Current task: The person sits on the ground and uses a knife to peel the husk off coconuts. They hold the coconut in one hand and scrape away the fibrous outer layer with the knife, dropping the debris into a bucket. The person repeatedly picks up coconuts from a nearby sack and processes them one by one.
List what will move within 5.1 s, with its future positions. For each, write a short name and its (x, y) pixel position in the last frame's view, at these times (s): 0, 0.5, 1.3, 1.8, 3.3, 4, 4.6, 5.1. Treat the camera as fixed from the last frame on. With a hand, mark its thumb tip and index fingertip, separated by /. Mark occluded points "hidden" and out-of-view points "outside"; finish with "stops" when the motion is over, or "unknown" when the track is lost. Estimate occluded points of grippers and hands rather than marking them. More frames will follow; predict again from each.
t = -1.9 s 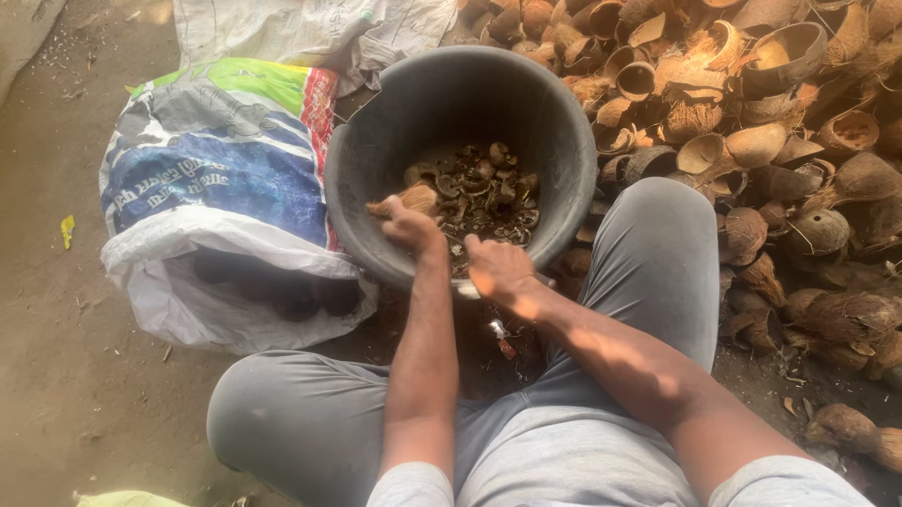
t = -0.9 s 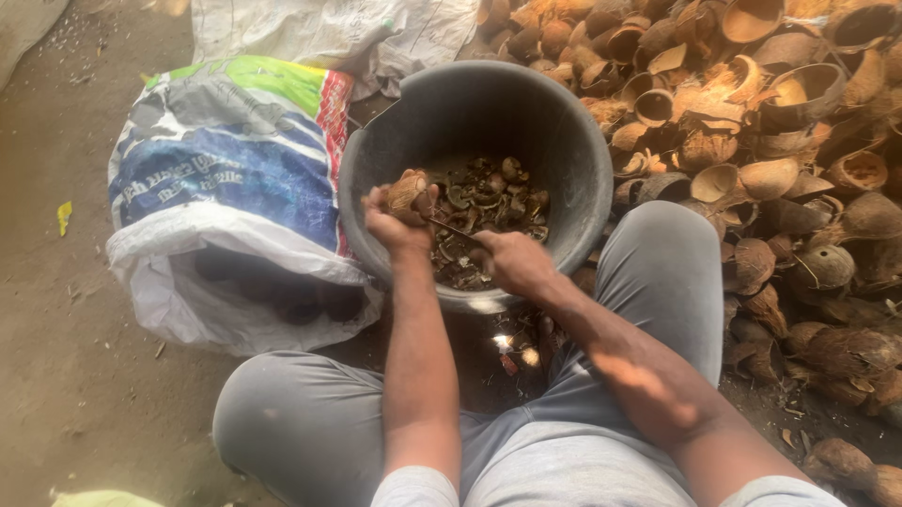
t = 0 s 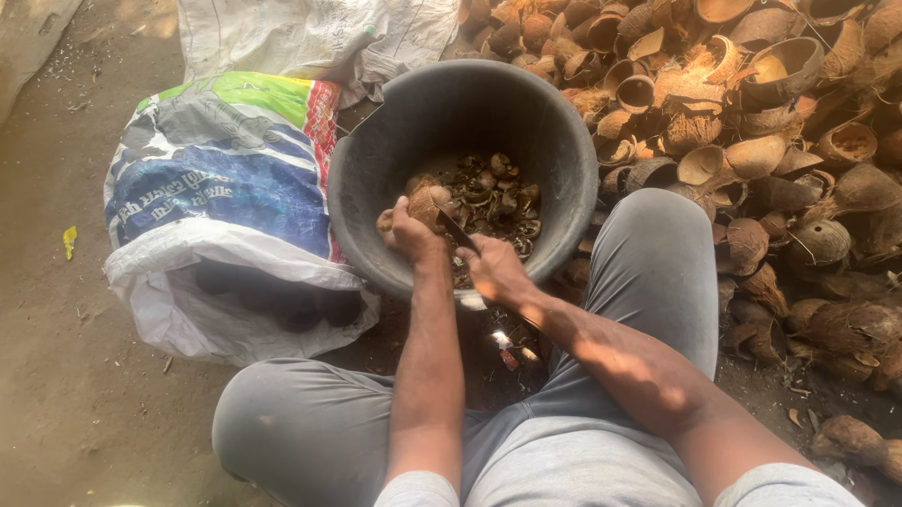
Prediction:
knife with dark handle: (464, 239) (487, 249) (472, 245) (472, 253) (476, 251) (480, 219) (483, 190) (476, 192)
brown fibrous coconut shell: (426, 207) (426, 212) (439, 210) (431, 213) (428, 204) (475, 194) hidden hidden
left hand: (402, 202)/(396, 207) (411, 192)/(410, 197) (410, 198)/(429, 184) (401, 206)/(411, 196) (425, 199)/(428, 190) (411, 196)/(450, 200) (319, 286)/(321, 292) (213, 317)/(237, 303)
right hand: (460, 245)/(458, 259) (478, 252)/(475, 263) (488, 245)/(488, 253) (467, 260)/(469, 278) (466, 248)/(462, 259) (484, 207)/(507, 180) (467, 185)/(473, 185) (459, 195)/(464, 193)

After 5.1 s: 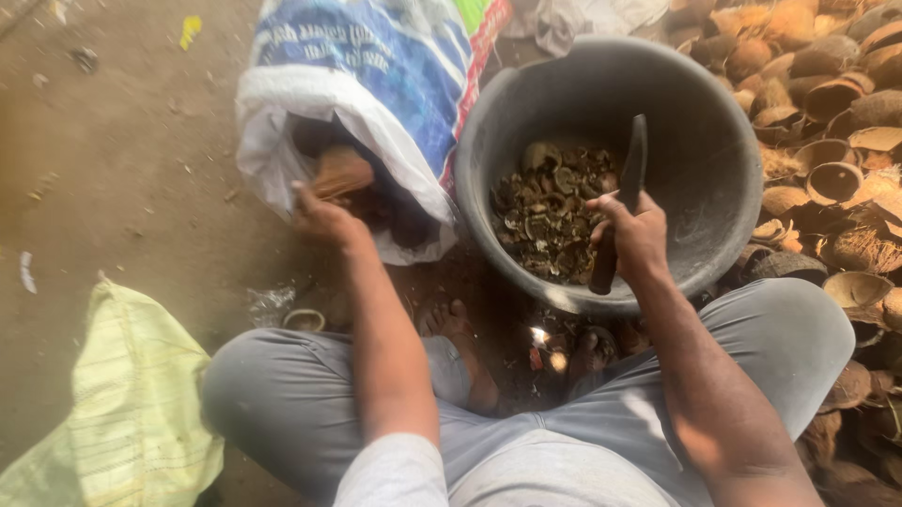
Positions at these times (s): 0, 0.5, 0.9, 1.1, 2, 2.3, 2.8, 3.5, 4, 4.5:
knife with dark handle: (624, 201) (585, 243) (610, 245) (609, 234) (562, 276) (553, 265) (570, 256) (584, 234) (565, 256) (579, 238)
small dark-lined coconut shell: (340, 173) (541, 210) (539, 203) (563, 220) (526, 220) (524, 217) (522, 210) (530, 224) (530, 227) (526, 215)
left hand: (295, 186)/(322, 185) (500, 177)/(530, 184) (528, 203)/(534, 197) (549, 214)/(544, 197) (518, 193)/(539, 193) (512, 200)/(508, 197) (498, 185)/(518, 180) (520, 196)/(532, 200) (529, 205)/(537, 209) (508, 191)/(526, 188)
right hand: (606, 196)/(609, 196) (558, 241)/(566, 227) (581, 247)/(584, 238) (594, 225)/(599, 228) (578, 291)/(578, 288) (561, 285)/(565, 278) (567, 267)/(573, 260) (605, 250)/(585, 219) (580, 274)/(574, 258) (587, 255)/(584, 235)

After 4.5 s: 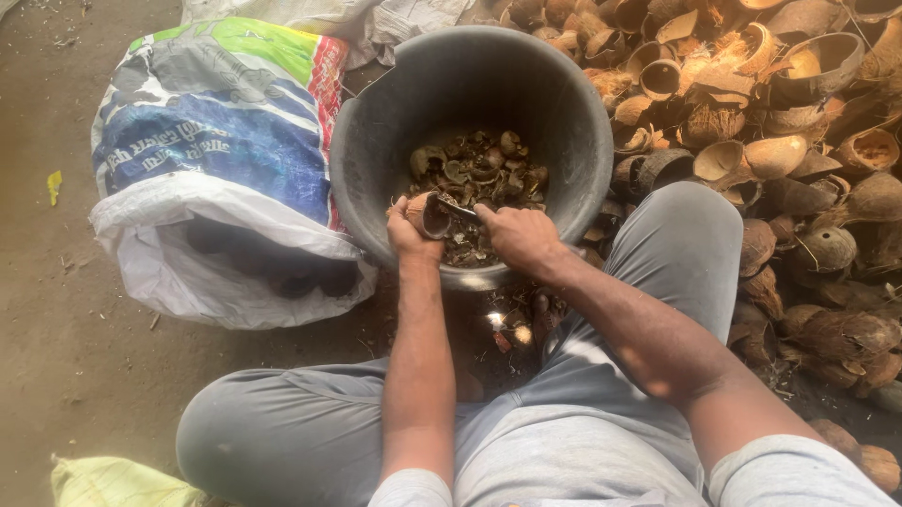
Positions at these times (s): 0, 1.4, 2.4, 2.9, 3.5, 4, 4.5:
knife with dark handle: (475, 215) (461, 240) (464, 233) (465, 222) (493, 190) (490, 203) (485, 209)
small dark-lined coconut shell: (427, 214) (426, 209) (422, 215) (426, 214) (413, 181) (441, 157) hidden
left hand: (400, 199)/(416, 190) (399, 181)/(427, 182) (398, 197)/(415, 183) (405, 202)/(424, 187) (417, 181)/(408, 163) (436, 160)/(417, 151) (325, 262)/(336, 272)
right hand: (486, 227)/(480, 210) (481, 255)/(464, 221) (478, 245)/(456, 207) (474, 237)/(459, 199) (500, 198)/(498, 196) (490, 221)/(496, 210) (484, 219)/(492, 204)

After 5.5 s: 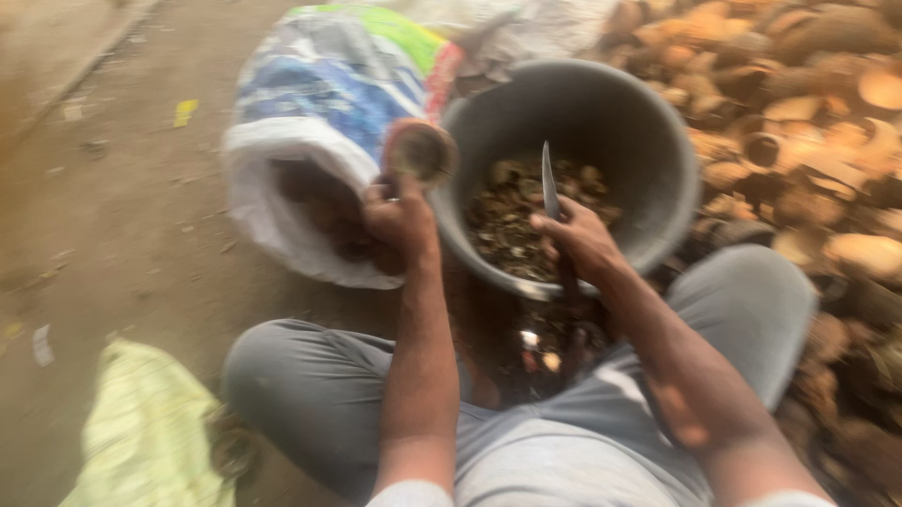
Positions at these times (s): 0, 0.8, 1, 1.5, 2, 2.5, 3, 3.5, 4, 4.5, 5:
knife with dark handle: (555, 218) (558, 231) (535, 263) (539, 267) (536, 275) (531, 269) (543, 239) (545, 262) (529, 258) stops
tan tufted coconut shell: (419, 152) (489, 219) (481, 215) (488, 218) (498, 223) (494, 225) (480, 215) (500, 220) (509, 224) (501, 219) (493, 213)
left hand: (401, 166)/(401, 176) (455, 201)/(483, 188) (453, 198)/(479, 183) (459, 198)/(485, 188) (479, 201)/(499, 196) (473, 212)/(481, 205) (449, 202)/(465, 190) (471, 203)/(487, 206) (495, 201)/(513, 198) (478, 201)/(482, 204) (469, 192)/(492, 185)
right hand: (531, 221)/(533, 202) (562, 242)/(561, 222) (565, 277)/(542, 249) (565, 276)/(533, 251) (562, 290)/(539, 261) (523, 282)/(520, 249) (559, 253)/(550, 235) (536, 263)/(530, 235) (544, 275)/(527, 265) (535, 273)/(528, 239) (556, 280)/(533, 250)

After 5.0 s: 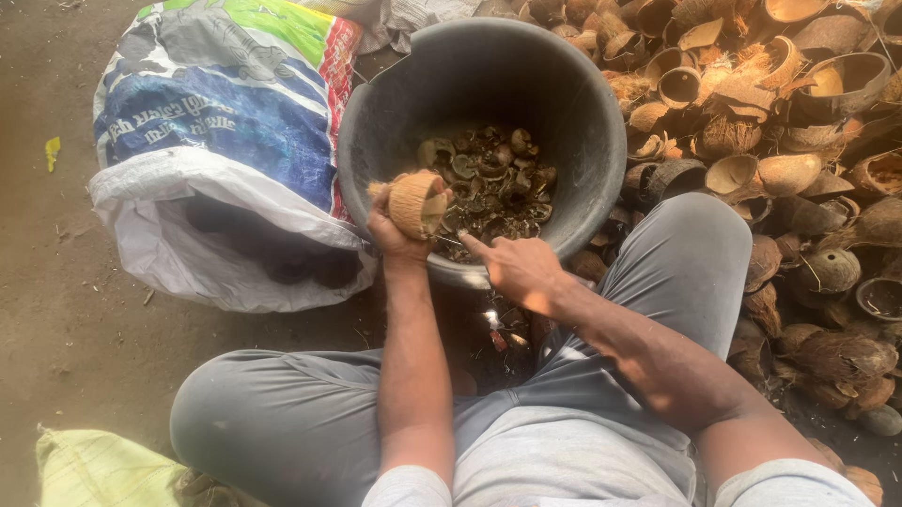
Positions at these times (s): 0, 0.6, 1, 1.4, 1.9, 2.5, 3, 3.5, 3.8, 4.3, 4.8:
tan tufted coconut shell: (417, 203) (422, 208) (421, 196) (437, 206) (426, 203) (441, 220) (427, 210) (428, 217) (424, 216) (435, 215) (440, 209)
left hand: (386, 186)/(408, 173) (395, 209)/(412, 203) (391, 189)/(401, 176) (415, 192)/(428, 186) (392, 191)/(408, 197) (409, 195)/(436, 194) (397, 197)/(413, 187) (400, 190)/(416, 189) (395, 195)/(411, 188) (406, 202)/(417, 198) (420, 186)/(432, 186)
right hand: (497, 257)/(468, 230) (469, 247)/(449, 210) (500, 250)/(473, 222) (478, 259)/(465, 225) (482, 252)/(458, 230) (497, 268)/(468, 249) (494, 248)/(476, 226) (495, 267)/(469, 238) (503, 268)/(472, 237) (481, 261)/(465, 227) (469, 261)/(446, 229)

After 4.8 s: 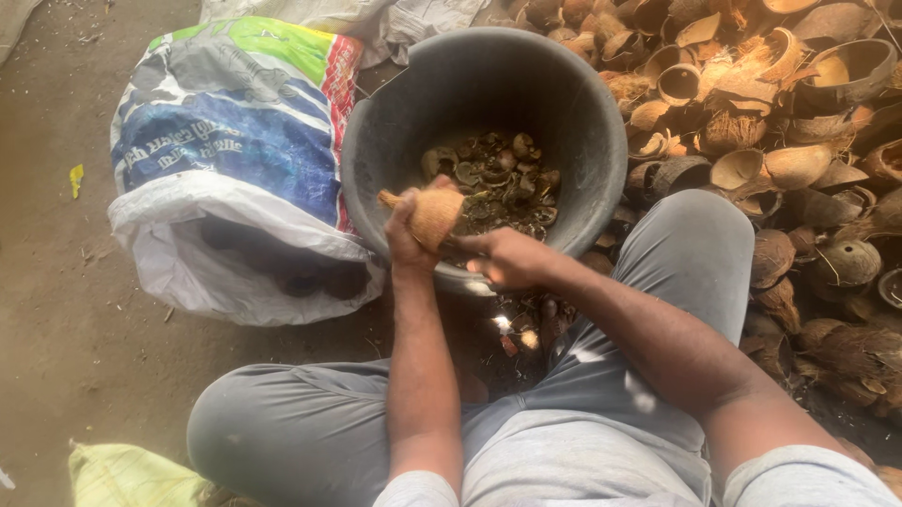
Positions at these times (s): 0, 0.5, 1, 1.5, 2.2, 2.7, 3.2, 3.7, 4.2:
knife with dark handle: (458, 248) (465, 251) (472, 233) (469, 256) (479, 249) (460, 233) (468, 251) (474, 268) (475, 243)
tan tufted coconut shell: (434, 214) (435, 217) (406, 215) (419, 221) (424, 213) (411, 214) (438, 219) (427, 209) (417, 213)
left hand: (412, 193)/(425, 192) (410, 196)/(416, 196) (366, 213)/(386, 192) (388, 203)/(406, 191) (398, 197)/(412, 187) (377, 205)/(404, 182) (411, 198)/(431, 193) (393, 204)/(404, 188) (384, 198)/(403, 185)
right hand: (467, 263)/(442, 234) (473, 256)/(467, 244) (490, 255)/(477, 227) (502, 264)/(469, 241) (486, 264)/(466, 231) (477, 254)/(465, 222) (483, 261)/(467, 233) (458, 256)/(452, 248) (501, 261)/(474, 232)

